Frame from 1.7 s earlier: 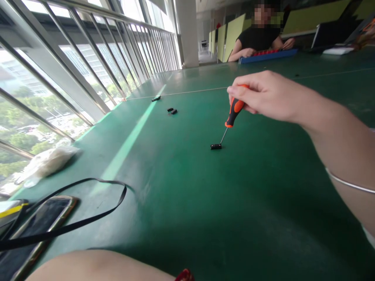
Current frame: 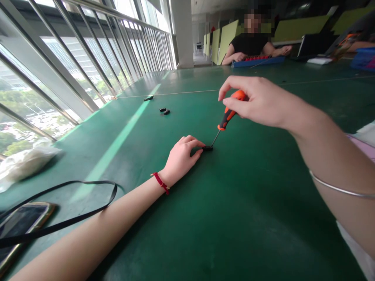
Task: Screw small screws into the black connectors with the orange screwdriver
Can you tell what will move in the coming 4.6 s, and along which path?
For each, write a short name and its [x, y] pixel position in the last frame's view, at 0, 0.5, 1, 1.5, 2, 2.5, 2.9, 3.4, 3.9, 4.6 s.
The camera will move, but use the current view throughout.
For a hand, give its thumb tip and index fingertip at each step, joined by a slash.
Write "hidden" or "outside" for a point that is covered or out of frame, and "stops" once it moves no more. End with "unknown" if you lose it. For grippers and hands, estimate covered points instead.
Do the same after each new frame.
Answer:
left hand: [201, 150]/[205, 148] [202, 151]/[206, 147] [205, 155]/[210, 154] [204, 155]/[210, 154] [204, 155]/[210, 154] [202, 155]/[209, 155] [201, 149]/[205, 144] [204, 153]/[208, 147] stops

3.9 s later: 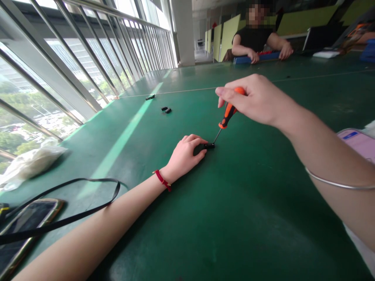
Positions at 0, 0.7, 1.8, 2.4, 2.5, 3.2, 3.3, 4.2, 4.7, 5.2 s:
right hand: [219, 97]/[222, 105] [219, 98]/[222, 105] [224, 101]/[229, 112] [220, 104]/[224, 113] [220, 107]/[223, 115] [219, 107]/[223, 117] [219, 107]/[223, 117] [217, 105]/[222, 107] [216, 102]/[220, 110] [213, 104]/[220, 108]

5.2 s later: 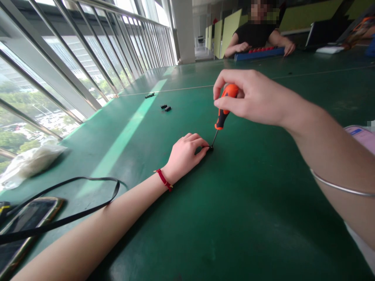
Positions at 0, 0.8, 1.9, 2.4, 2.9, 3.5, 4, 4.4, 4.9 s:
orange and black screwdriver: [223, 115] [224, 113] [227, 114] [227, 114] [227, 121] [247, 155] [245, 161] [244, 161] [247, 157]
black connector housing: [210, 148] [207, 148] [211, 148] [211, 149] [209, 149] [205, 146] [205, 146] [205, 146] [205, 143]
right hand: [212, 101]/[219, 105] [217, 104]/[224, 105] [222, 102]/[227, 105] [217, 96]/[226, 106] [221, 113]/[224, 112] [242, 158]/[243, 153] [237, 165]/[239, 151] [235, 164]/[238, 155] [239, 161]/[239, 156]

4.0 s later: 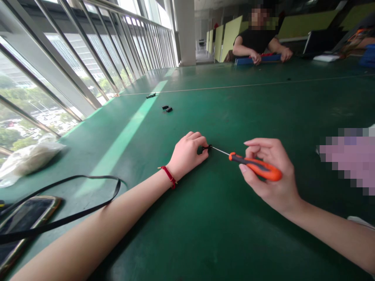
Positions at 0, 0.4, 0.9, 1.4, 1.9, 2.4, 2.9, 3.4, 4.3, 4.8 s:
orange and black screwdriver: [248, 162] [247, 163] [249, 159] [244, 158] [244, 157] [243, 152] [241, 155] stops
black connector housing: [207, 148] [207, 147] [207, 144] [204, 139] stops
flat black connector cover: hidden hidden hidden hidden [209, 150] [216, 150] [227, 158] [225, 161] [226, 160] [228, 158]
left hand: [205, 150]/[206, 150] [205, 150]/[205, 150] [204, 146]/[206, 146] [203, 143]/[204, 142] [205, 154]/[207, 156] [217, 153]/[218, 149] [207, 148]/[206, 151] [199, 155]/[198, 160] [221, 160]/[221, 162] [221, 162]/[224, 159]
right hand: [239, 166]/[242, 152] [238, 165]/[240, 156] [241, 163]/[242, 157] [237, 162]/[238, 157] [238, 161]/[237, 156] [236, 161]/[230, 154] [234, 163]/[230, 159] [232, 163]/[228, 162] [232, 163]/[231, 163] [234, 162]/[232, 161]

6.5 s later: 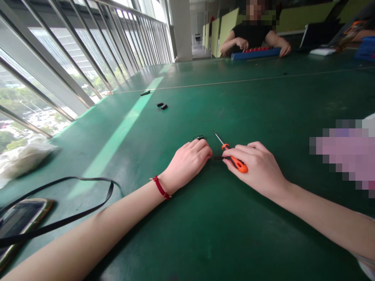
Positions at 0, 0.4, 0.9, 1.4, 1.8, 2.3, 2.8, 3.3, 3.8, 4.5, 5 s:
orange and black screwdriver: [233, 156] [233, 156] [234, 154] [235, 150] [232, 153] [232, 153] [232, 151] [241, 144] [238, 147] stops
flat black connector cover: [219, 158] [221, 157] [221, 155] [202, 140] [199, 136] [199, 136] [198, 136] [197, 136] [199, 138] stops
left hand: [212, 155]/[208, 158] [214, 158]/[214, 157] [216, 158]/[219, 154] [202, 144]/[201, 143] [197, 136]/[196, 136] [198, 137]/[196, 138] [196, 139]/[196, 138] [195, 139]/[196, 137] [197, 140]/[198, 140] stops
right hand: [227, 159]/[224, 158] [227, 159]/[224, 158] [228, 158]/[225, 157] [228, 158]/[224, 152] [228, 160]/[222, 154] [228, 161]/[222, 155] [226, 156]/[221, 152] [238, 149]/[235, 142] [236, 146]/[233, 147] stops

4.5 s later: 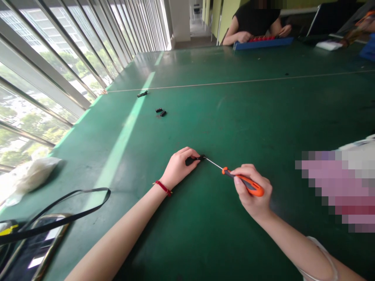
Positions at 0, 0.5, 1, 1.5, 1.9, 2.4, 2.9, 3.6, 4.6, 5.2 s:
orange and black screwdriver: [237, 178] [237, 178] [236, 179] [237, 172] [235, 143] [231, 137] [228, 138] [229, 138] [232, 142] [232, 143]
black connector housing: [201, 158] [201, 158] [201, 159] [201, 159] [206, 159] [210, 158] stops
flat black connector cover: [201, 158] [201, 157] [201, 158] [201, 158] [206, 158] [210, 158] stops
left hand: [198, 161]/[199, 160] [198, 161]/[200, 160] [198, 161]/[200, 160] [200, 161]/[200, 160] [204, 161]/[205, 159] stops
right hand: [235, 177]/[232, 177] [235, 177]/[232, 178] [235, 178]/[232, 178] [237, 169]/[233, 168] [233, 132]/[235, 137] [227, 124]/[228, 131] [224, 132]/[222, 130] [227, 133]/[227, 130] [228, 128]/[227, 131] [226, 133]/[226, 132]

